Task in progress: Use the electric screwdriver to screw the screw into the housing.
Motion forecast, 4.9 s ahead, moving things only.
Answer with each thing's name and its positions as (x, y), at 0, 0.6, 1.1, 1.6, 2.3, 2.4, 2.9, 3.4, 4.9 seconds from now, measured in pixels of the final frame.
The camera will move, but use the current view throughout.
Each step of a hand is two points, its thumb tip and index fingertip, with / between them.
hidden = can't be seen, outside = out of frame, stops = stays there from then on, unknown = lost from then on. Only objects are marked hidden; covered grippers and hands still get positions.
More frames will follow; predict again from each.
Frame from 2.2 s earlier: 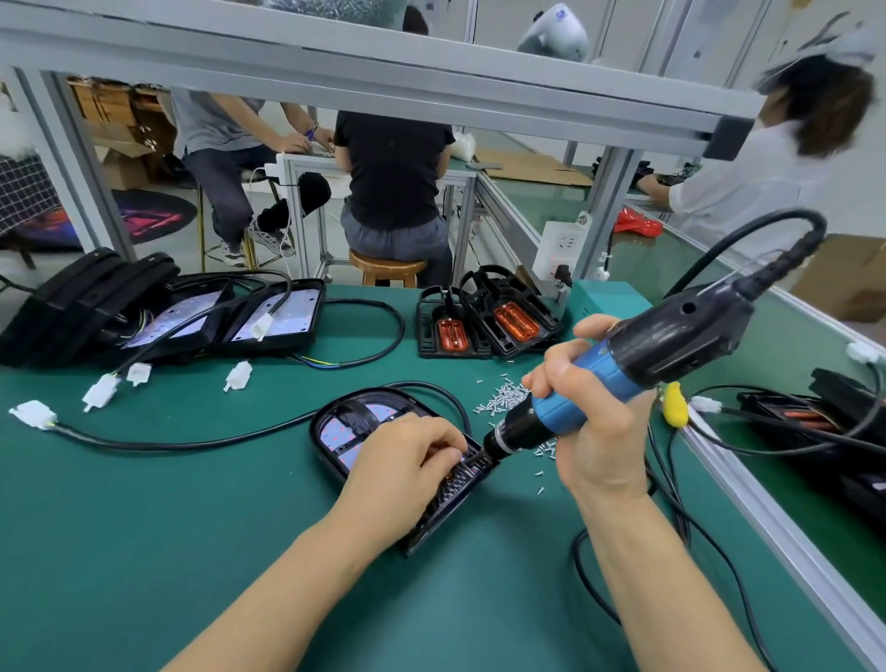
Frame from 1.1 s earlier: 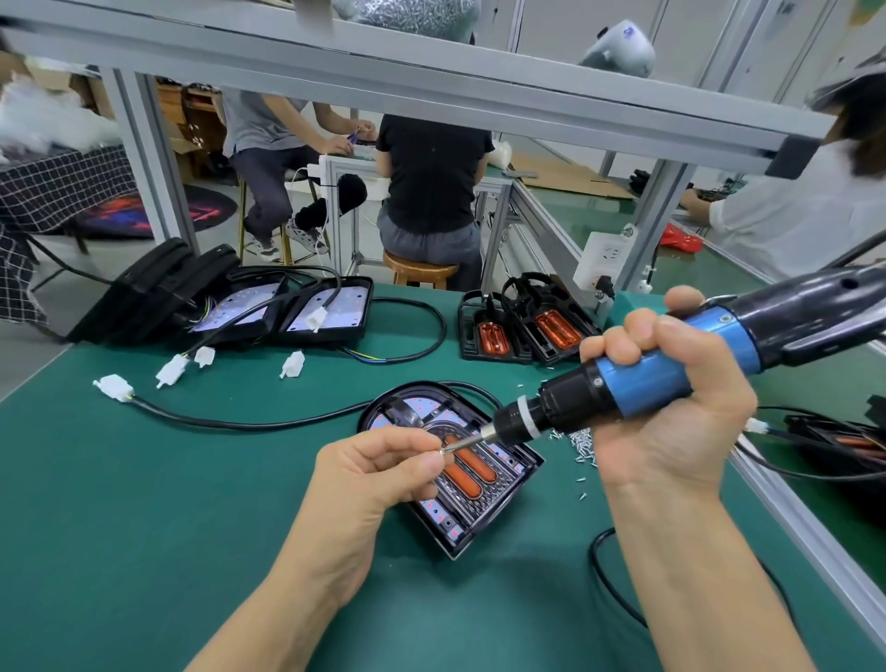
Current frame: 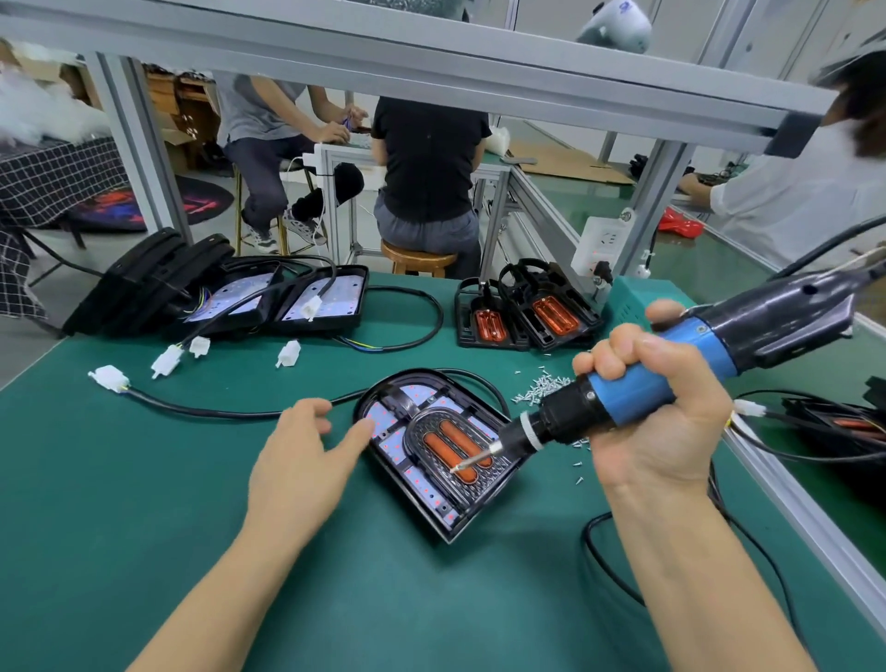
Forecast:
blue and black electric screwdriver: (671, 370) (644, 380) (613, 374) (589, 373) (595, 386) (594, 385) (617, 390) (627, 406) (576, 407)
black lamp housing with orange strips and cable: (443, 452) (445, 448) (442, 448) (443, 446) (463, 447) (464, 447) (463, 449) (455, 445) (448, 436)
small silver screw: (455, 470) (458, 492) hidden hidden hidden hidden hidden hidden hidden
left hand: (369, 418)/(332, 404) (417, 409)/(369, 426) (415, 410)/(366, 426) (415, 414)/(358, 433) (438, 444)/(419, 451) (431, 451)/(419, 453) (434, 425)/(440, 450) (430, 433)/(423, 451) (431, 431)/(419, 447)
right hand: (628, 345)/(647, 316) (585, 370)/(607, 337) (537, 374)/(564, 340) (511, 391)/(524, 339) (524, 396)/(538, 349) (525, 395)/(543, 348) (549, 399)/(560, 352) (557, 410)/(573, 360) (505, 423)/(531, 388)

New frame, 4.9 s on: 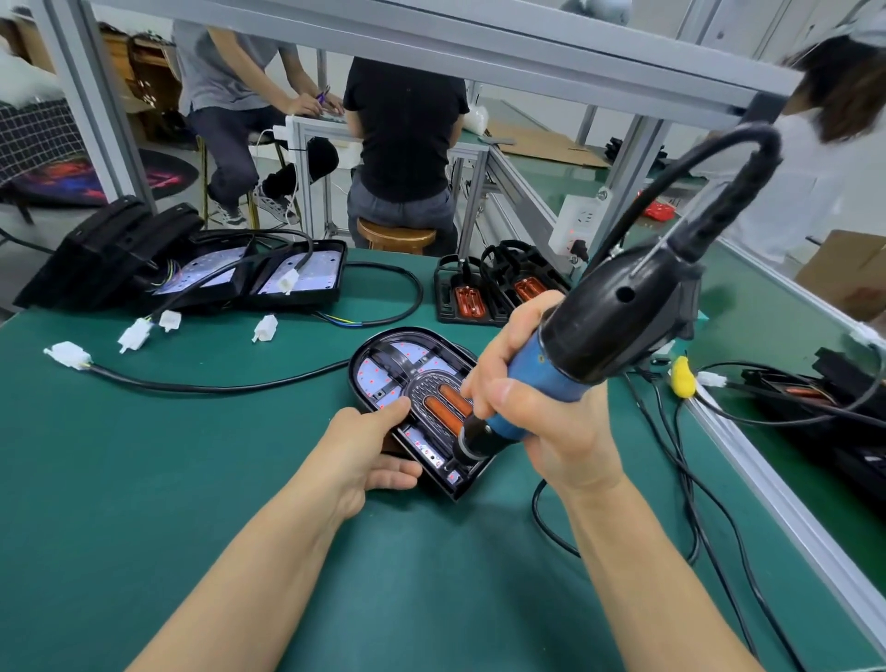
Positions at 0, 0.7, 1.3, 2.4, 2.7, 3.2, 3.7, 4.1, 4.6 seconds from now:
blue and black electric screwdriver: (556, 363) (760, 327) (816, 370) (581, 273) (559, 272) (522, 278) (486, 298) (643, 300) (777, 354)
left hand: (413, 401)/(401, 419) (378, 375)/(335, 414) (547, 421)/(558, 430) (389, 376)/(398, 368) (387, 376)/(397, 365) (356, 364)/(367, 368) (361, 369)/(371, 381) (414, 330)/(415, 352) (527, 360)/(526, 374)
right hand: (488, 382)/(514, 345) (718, 295)/(758, 282) (774, 333)/(816, 324) (539, 244)/(568, 227) (517, 242)/(549, 222) (479, 259)/(510, 236) (437, 287)/(468, 261) (604, 270)/(641, 258) (737, 317)/(776, 309)

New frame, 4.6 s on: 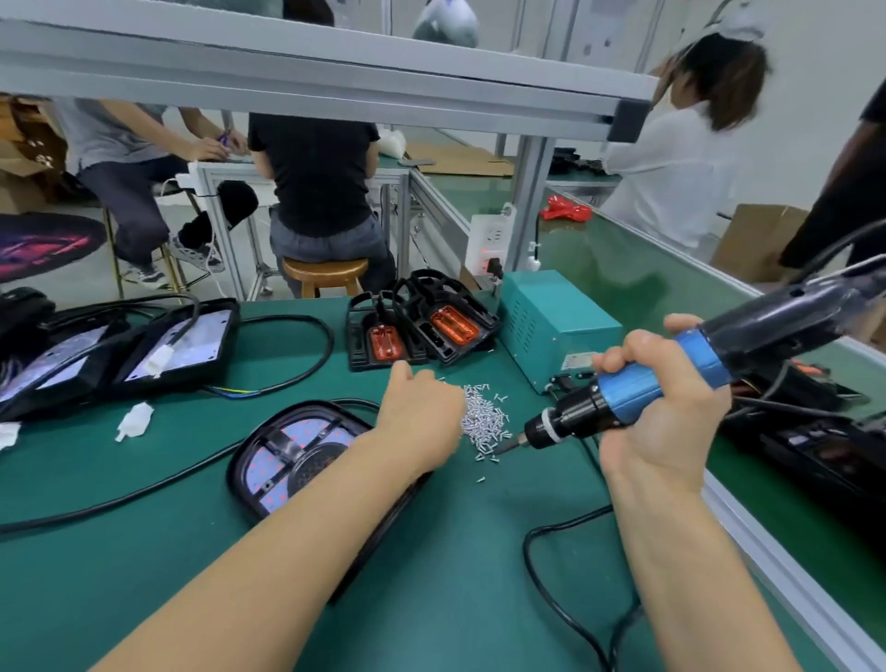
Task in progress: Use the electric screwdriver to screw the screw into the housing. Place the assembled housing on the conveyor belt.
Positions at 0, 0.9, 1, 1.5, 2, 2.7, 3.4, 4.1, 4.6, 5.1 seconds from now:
blue and black electric screwdriver: (671, 376) (677, 374) (690, 366) (572, 335) (532, 351) (507, 363) (542, 352) (454, 387) (467, 411) (552, 415)
small silver screw: hidden hidden (436, 403) (358, 443) (386, 458) hidden hidden hidden hidden hidden
left hand: (441, 404)/(440, 422) (451, 394)/(453, 402) (443, 403)/(439, 396) (362, 465)/(372, 445) (347, 450)/(359, 454) (392, 441)/(409, 440) (413, 419)/(429, 418) (420, 427)/(422, 429) (232, 462)/(201, 437) (268, 474)/(232, 453)
right hand: (626, 340)/(663, 326) (624, 346)/(658, 326) (642, 333)/(673, 314) (546, 299)/(574, 274) (503, 327)/(533, 295) (471, 352)/(498, 321) (494, 340)/(528, 306) (400, 381)/(429, 383) (422, 403)/(468, 399) (507, 392)/(544, 407)

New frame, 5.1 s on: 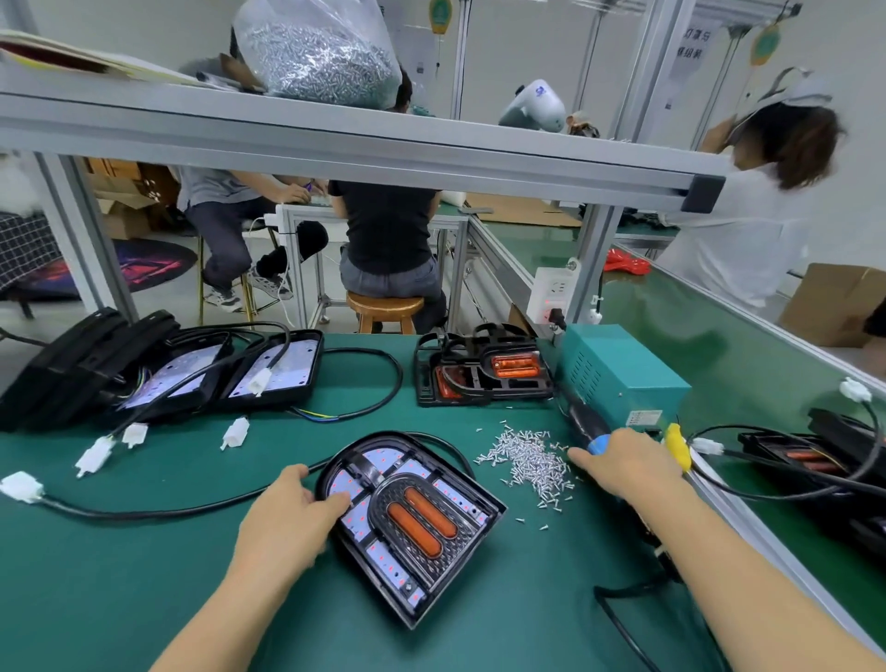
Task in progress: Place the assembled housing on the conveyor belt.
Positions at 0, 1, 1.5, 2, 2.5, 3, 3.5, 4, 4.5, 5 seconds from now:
black lamp housing with orange strips and cable: (411, 521) (410, 516) (408, 518) (401, 518) (455, 435) (379, 404) (482, 401) (695, 393) outside outside
left hand: (348, 495)/(315, 472) (347, 487)/(352, 467) (256, 503)/(259, 491) (275, 461)/(290, 461) (251, 462)/(276, 447) (381, 360)/(407, 368) (447, 420)/(491, 395) (647, 389)/(682, 391) outside outside
right hand: (569, 442)/(606, 462) (428, 477)/(459, 493) (413, 511)/(453, 496) (410, 523)/(437, 497) (474, 457)/(462, 438) (401, 422)/(435, 389) (509, 440)/(475, 394) (727, 434)/(701, 382) outside outside

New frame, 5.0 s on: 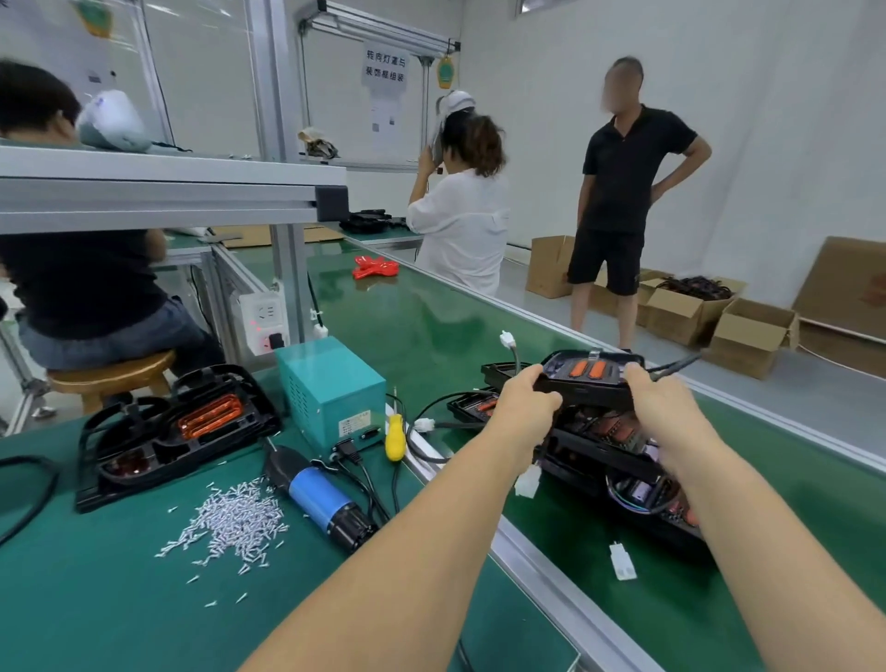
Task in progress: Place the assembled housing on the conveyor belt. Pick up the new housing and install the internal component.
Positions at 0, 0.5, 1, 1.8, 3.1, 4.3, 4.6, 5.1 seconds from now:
black lamp housing with orange strips and cable: (588, 377) (569, 395) (556, 390) (520, 392) hidden hidden hidden hidden
left hand: (554, 400)/(542, 363) (542, 419)/(526, 364) (471, 437)/(467, 388) (164, 545)/(151, 476) outside outside outside outside
right hand: (629, 364)/(623, 395) (573, 383)/(572, 368) (503, 380)/(511, 357) (173, 513)/(203, 461) outside outside outside outside

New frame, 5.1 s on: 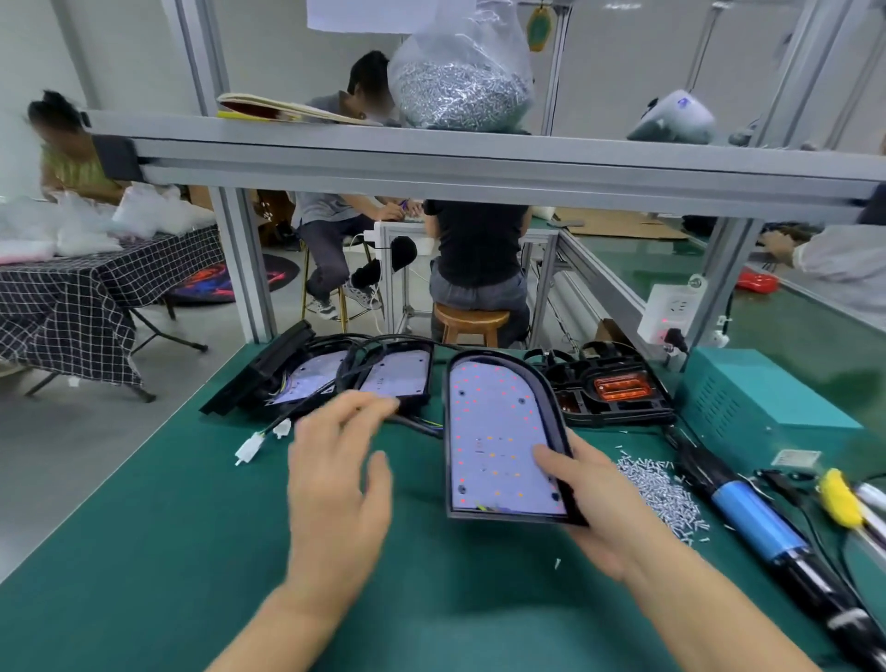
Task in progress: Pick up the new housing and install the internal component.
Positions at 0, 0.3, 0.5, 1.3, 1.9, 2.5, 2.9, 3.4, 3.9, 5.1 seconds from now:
black lamp housing with white LED board: (504, 441) (512, 501) (490, 539) (491, 575) (502, 544) (494, 547) (491, 553) (493, 558) (499, 553) (498, 552)
black insert frame with orange lenses: (609, 388) (609, 388) (609, 388) (609, 388) (609, 388) (603, 375) (564, 412) (502, 522) (506, 536) (504, 542)
left hand: (378, 458)/(394, 398) (388, 456)/(395, 427) (436, 450)/(435, 453) (451, 504)/(454, 488) (460, 490)/(445, 478) (441, 493)/(423, 462) (429, 484)/(432, 476) (421, 460)/(464, 466) (445, 461)/(465, 463) (446, 439)/(480, 456)
right hand: (526, 453)/(512, 427) (538, 508)/(517, 483) (526, 536)/(505, 500) (532, 500)/(522, 524) (582, 432)/(574, 433) (618, 405)/(610, 383) (593, 398)/(577, 405) (543, 467)/(524, 468) (542, 482)/(530, 459) (514, 485)/(521, 496)

